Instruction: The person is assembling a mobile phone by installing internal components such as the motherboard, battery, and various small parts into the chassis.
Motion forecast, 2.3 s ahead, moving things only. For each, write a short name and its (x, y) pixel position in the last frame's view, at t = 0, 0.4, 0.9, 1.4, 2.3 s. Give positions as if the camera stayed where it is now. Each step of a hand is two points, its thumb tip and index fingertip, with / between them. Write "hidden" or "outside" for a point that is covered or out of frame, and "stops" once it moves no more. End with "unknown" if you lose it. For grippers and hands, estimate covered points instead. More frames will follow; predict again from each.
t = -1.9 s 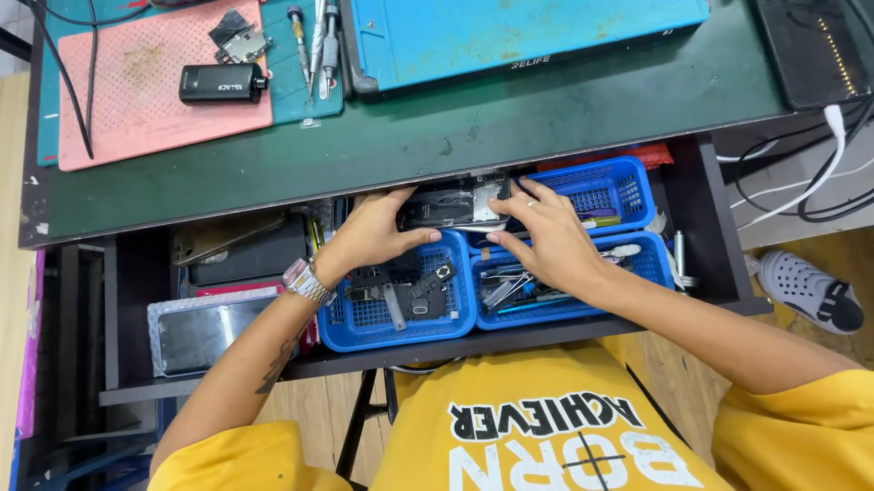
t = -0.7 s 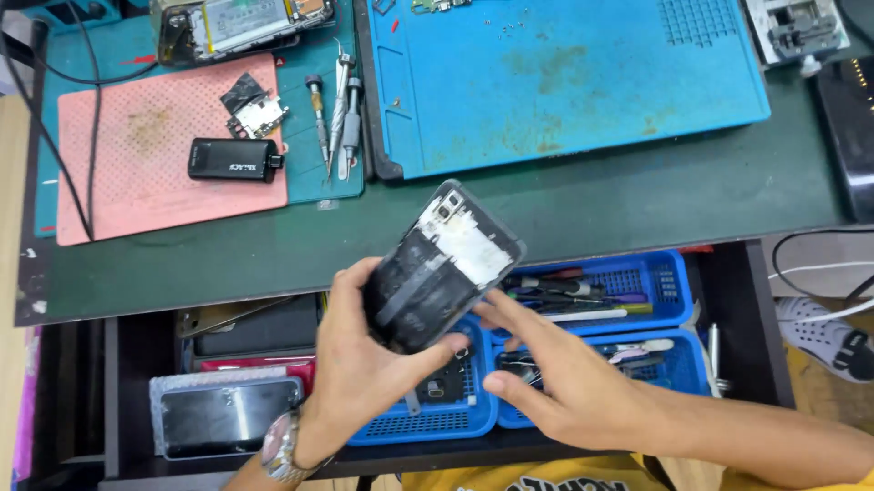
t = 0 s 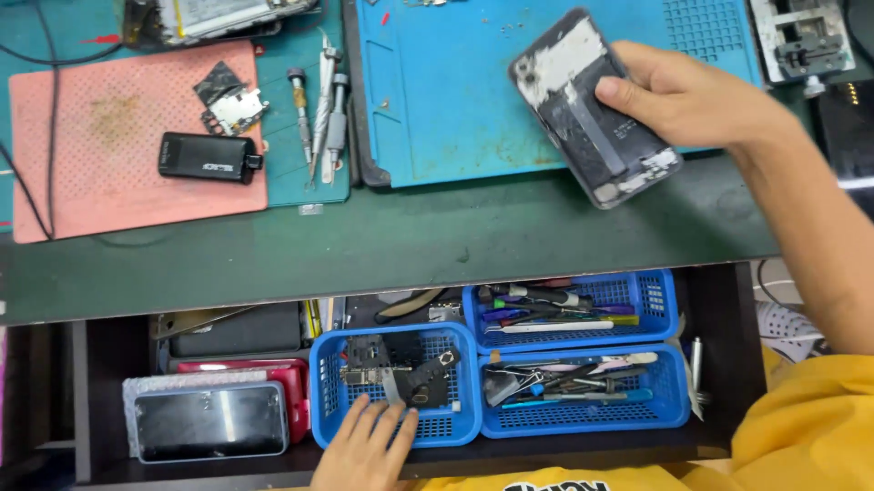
black phone chassis with open back: (594, 109) (567, 101) (553, 105) (541, 118) (533, 124)
dark desk drawer: (423, 382) (412, 357) (424, 316) stops
thick grey screwdriver: (336, 125) (336, 125) (336, 125) (338, 114) (341, 93)
silver motherboard cover plate: (563, 61) (519, 87) (516, 105) (498, 121) (504, 126)
left hand: (425, 463)/(416, 414) (394, 403)/(397, 408) (345, 181)/(348, 174) outside (337, 115)/(321, 89)
right hand: (602, 87)/(581, 88) (566, 81)/(541, 40) (562, 162)/(540, 64) (546, 174)/(509, 69) (516, 117)/(502, 77)

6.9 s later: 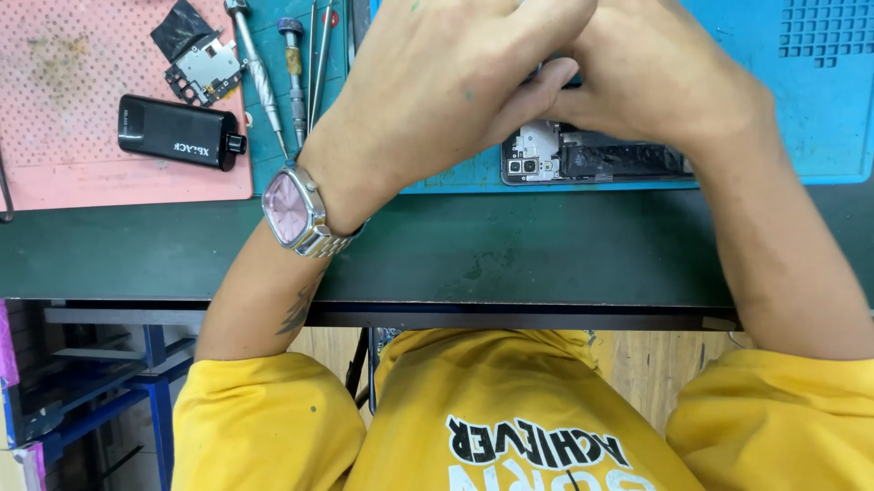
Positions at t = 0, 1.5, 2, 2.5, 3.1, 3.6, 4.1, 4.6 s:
black phone chassis with open back: (595, 154) (621, 156) (619, 148) (617, 139) (589, 133) (594, 128) (585, 153) hidden
left hand: (555, 46)/(547, 29) (580, 92)/(586, 71) (665, 82)/(594, 40) (540, 53)/(618, 5) (566, 50)/(577, 31) (567, 91)/(576, 54) (543, 154)/(576, 125) (633, 136)/(557, 45)
right hand: (527, 80)/(523, 38) (544, 108)/(558, 37) unknown

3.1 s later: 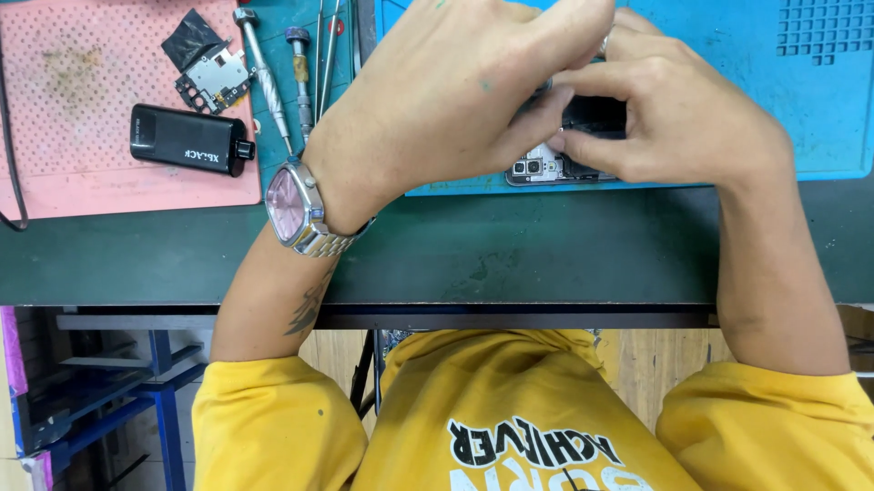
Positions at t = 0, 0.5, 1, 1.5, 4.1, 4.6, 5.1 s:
black phone chassis with open back: (587, 136) (592, 131) (583, 155) hidden (612, 133) (612, 133) (602, 151)
left hand: (563, 57)/(573, 39) (565, 96)/(573, 61) (543, 158)/(575, 128) (630, 139)/(554, 52) unknown
right hand: (553, 129)/(533, 99) (560, 122)/(531, 96) (564, 122)/(558, 108) (530, 123)/(527, 35) (646, 18)/outside (628, 14)/outside (592, 73)/(583, 59)

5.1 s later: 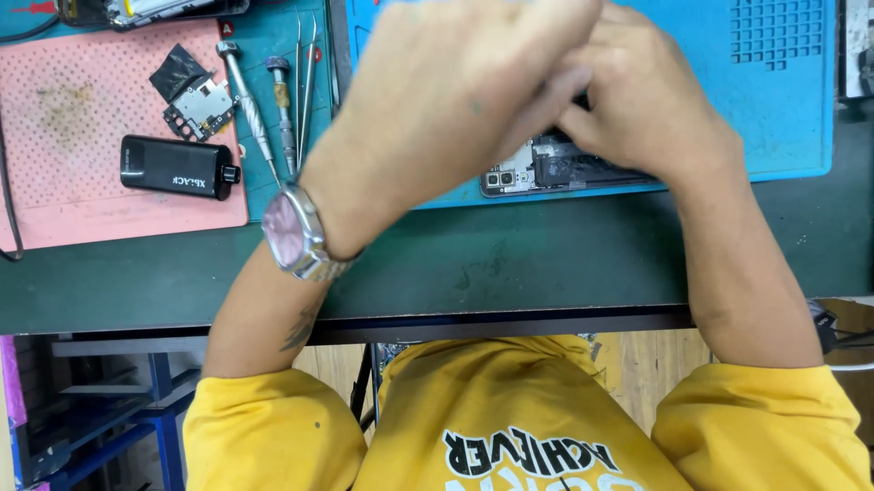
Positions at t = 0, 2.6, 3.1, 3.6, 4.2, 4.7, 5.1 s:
black phone chassis with open back: (571, 161) (581, 156) (581, 156) (548, 165) (572, 180) (603, 137) (603, 137)
left hand: (583, 81)/(560, 34) (551, 106)/(594, 64) unknown

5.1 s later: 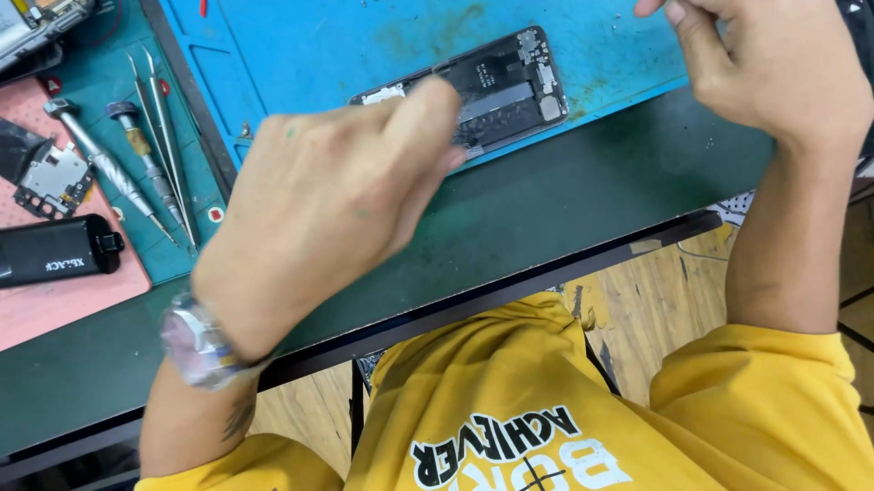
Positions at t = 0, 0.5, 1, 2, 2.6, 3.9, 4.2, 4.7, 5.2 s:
black phone chassis with open back: (475, 101) (475, 101) (462, 114) (430, 120) (434, 110) (375, 144) (375, 144) (375, 129) (359, 125)
thick grey screwdriver: hidden (412, 142) hidden hidden hidden (367, 164) (318, 137) (242, 95) (238, 106)
left hand: (441, 153)/(415, 144) (457, 152)/(411, 73) (473, 142)/(421, 112) (397, 167)/(374, 142) (367, 176)/(374, 154) (414, 154)/(362, 98) (384, 133)/(340, 133) (273, 49)/(259, 38) (261, 55)/(242, 41)

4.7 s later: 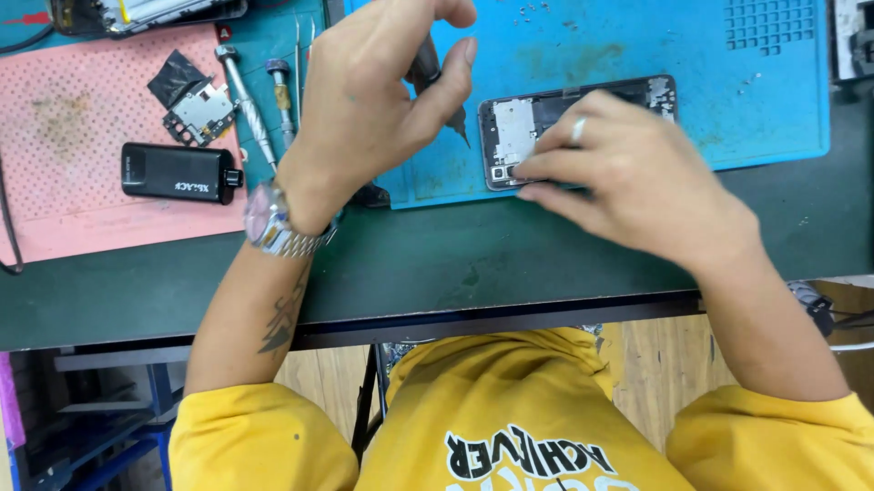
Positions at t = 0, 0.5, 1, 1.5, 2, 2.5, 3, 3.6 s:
black phone chassis with open back: (574, 125) (552, 121) (536, 138) (524, 136) (526, 138) (524, 139) (553, 140) (539, 140)
thick grey screwdriver: (430, 75) (414, 84) (410, 79) (407, 71) (406, 64) (422, 83) (432, 82) hidden
left hand: (470, 42)/(467, 30) (450, 45)/(442, 30) (446, 41)/(437, 26) (441, 39)/(430, 20) (443, 35)/(429, 21) (438, 57)/(436, 32) (467, 66)/(460, 61) (501, 118)/(477, 126)
right hand: (522, 188)/(521, 164) (513, 170)/(537, 191) (522, 197)/(505, 100) (530, 199)/(514, 105) (526, 199)/(511, 102) (527, 204)/(508, 101) (542, 199)/(519, 98) (543, 200)/(528, 100)

